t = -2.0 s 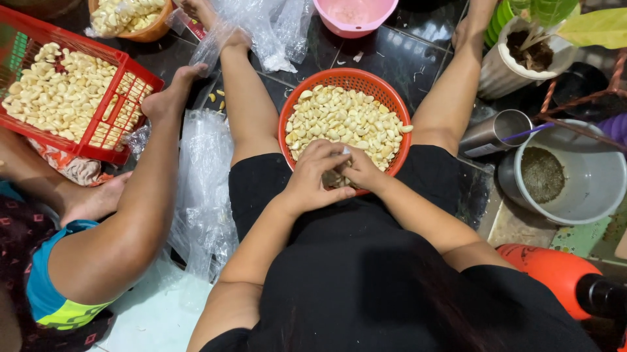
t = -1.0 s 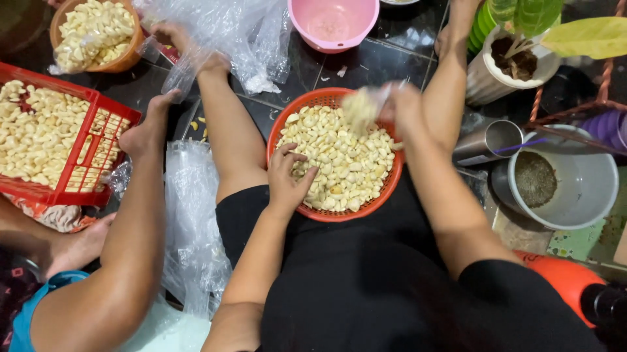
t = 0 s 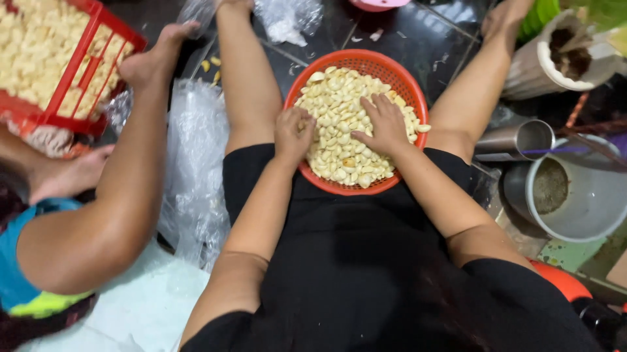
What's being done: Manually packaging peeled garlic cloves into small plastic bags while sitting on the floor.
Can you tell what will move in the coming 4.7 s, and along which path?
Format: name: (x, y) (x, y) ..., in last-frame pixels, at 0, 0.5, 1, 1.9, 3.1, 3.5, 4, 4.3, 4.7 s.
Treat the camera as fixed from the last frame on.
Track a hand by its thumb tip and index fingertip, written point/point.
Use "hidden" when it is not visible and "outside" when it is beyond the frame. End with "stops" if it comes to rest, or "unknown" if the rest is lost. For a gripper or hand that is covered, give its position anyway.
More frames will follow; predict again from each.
small clear plastic bag: hidden hidden hidden (302, 124) (313, 137) (333, 130) (342, 135) (332, 159) (343, 152)
left hand: (314, 121)/(309, 118) (197, 144)/(172, 142) (177, 130)/(176, 130) (257, 161)/(244, 161) (235, 94)/(239, 98) (322, 134)/(315, 137) (337, 147)/(327, 126) (319, 147)/(320, 140) (329, 146)/(333, 146)
right hand: (350, 134)/(361, 99) (355, 125)/(366, 109) (357, 124)/(367, 116) (391, 96)/(385, 96) (343, 138)/(343, 128) (342, 171)/(362, 137) (337, 149)/(340, 152) (340, 154)/(337, 160) (349, 146)/(359, 150)

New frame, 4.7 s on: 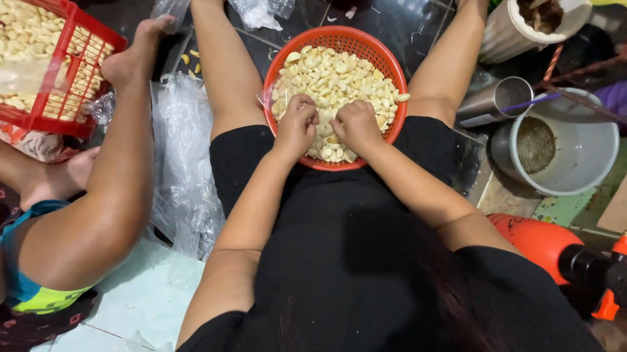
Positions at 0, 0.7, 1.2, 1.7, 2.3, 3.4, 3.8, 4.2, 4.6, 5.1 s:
small clear plastic bag: (324, 127) (305, 104) (316, 119) (346, 96) (343, 95) (317, 77) (320, 77) (329, 87) (348, 81) (341, 86)
handful of peeled garlic cloves: hidden hidden (343, 76) (370, 52) (368, 54) hidden hidden hidden hidden hidden
handful of peeled garlic cloves: hidden hidden hidden hidden hidden hidden hidden (369, 78) (382, 45) (362, 59)
left hand: (310, 122)/(313, 122) (279, 113)/(289, 91) (293, 123)/(307, 94) (335, 101)/(341, 70) (339, 104)/(342, 76) (306, 91)/(308, 52) (308, 98)/(312, 59) (314, 106)/(318, 65) (339, 97)/(342, 60) (340, 98)/(342, 63)
right hand: (330, 121)/(341, 124) (304, 116)/(309, 77) (333, 82)/(334, 73) (367, 37)/(369, 30) (361, 53)/(364, 47) (324, 116)/(332, 80) (342, 94)/(338, 76) (363, 64)/(363, 55) (394, 24)/(392, 14) (387, 45)/(376, 37)

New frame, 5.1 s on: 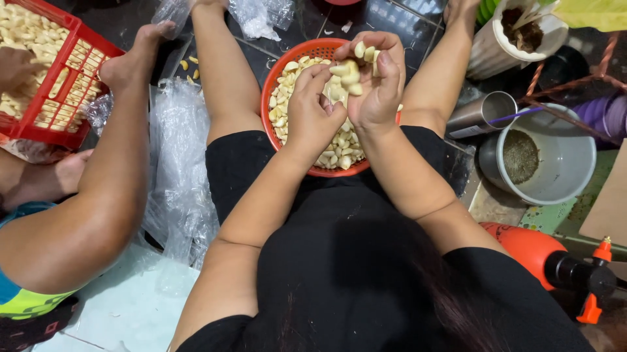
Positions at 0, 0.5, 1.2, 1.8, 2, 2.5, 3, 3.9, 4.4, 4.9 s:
small clear plastic bag: (336, 93) (337, 91) (306, 94) (331, 92) (338, 114) (340, 159) (355, 156) (382, 105) (356, 126) (357, 141)
left hand: (335, 104)/(337, 71) (333, 103)/(335, 69) (322, 101)/(258, 32) (326, 111)/(322, 125) (339, 122)/(338, 131) (346, 133)/(338, 147) (358, 165)/(357, 164) (373, 80)/(379, 80) (362, 111)/(361, 107) (364, 141)/(352, 116)
right hand: (380, 54)/(370, 46) (388, 65)/(359, 38) (322, 92)/(331, 88) (392, 83)/(400, 31) (333, 143)/(320, 92) (360, 159)/(349, 125) (401, 142)/(397, 136) (342, 110)/(340, 113) (358, 104)/(360, 108) (353, 110)/(361, 106)

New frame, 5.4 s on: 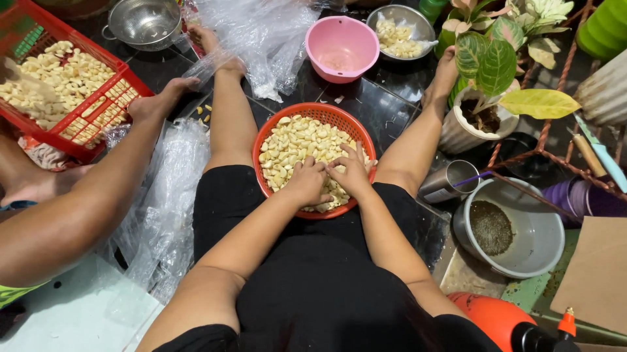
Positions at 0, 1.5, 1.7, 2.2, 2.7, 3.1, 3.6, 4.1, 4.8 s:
small clear plastic bag: (330, 191) (331, 189) (329, 193) (323, 193) (322, 179) (369, 117) hidden hidden hidden
left hand: (330, 200)/(325, 176) (347, 189)/(337, 169) (345, 188)/(331, 177) (337, 190)/(319, 181) (336, 186)/(331, 158) (284, 148)/(282, 139) (282, 145)/(280, 139) (186, 145)/(173, 142) (165, 125)/(162, 127)
right hand: (326, 170)/(330, 170) (321, 166)/(324, 149) (318, 169)/(319, 156) (308, 178)/(316, 149) (331, 158)/(323, 156) (396, 107)/(386, 106) (347, 89)/(345, 85) (303, 166)/(311, 137) (305, 162)/(313, 137)

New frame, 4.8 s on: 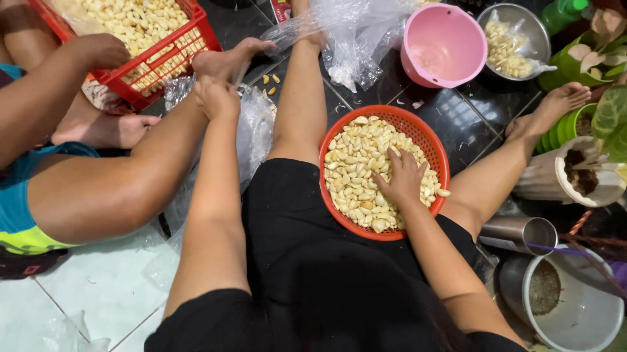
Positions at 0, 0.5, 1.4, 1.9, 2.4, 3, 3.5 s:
small clear plastic bag: hidden (358, 138) (387, 176) (381, 148) (376, 184) (371, 157) (360, 150)
left hand: (229, 92)/(225, 94) (349, 159)/(338, 156) (395, 208)/(376, 177) (381, 168)/(377, 166) (378, 178)/(372, 170) (354, 161)/(355, 157) (364, 178)/(375, 175)
right hand: (371, 173)/(387, 148) (414, 173)/(406, 147) (397, 186)/(399, 186) (405, 174)/(408, 171) (391, 166)/(391, 172) (371, 194)/(363, 185) (373, 190)/(370, 167)

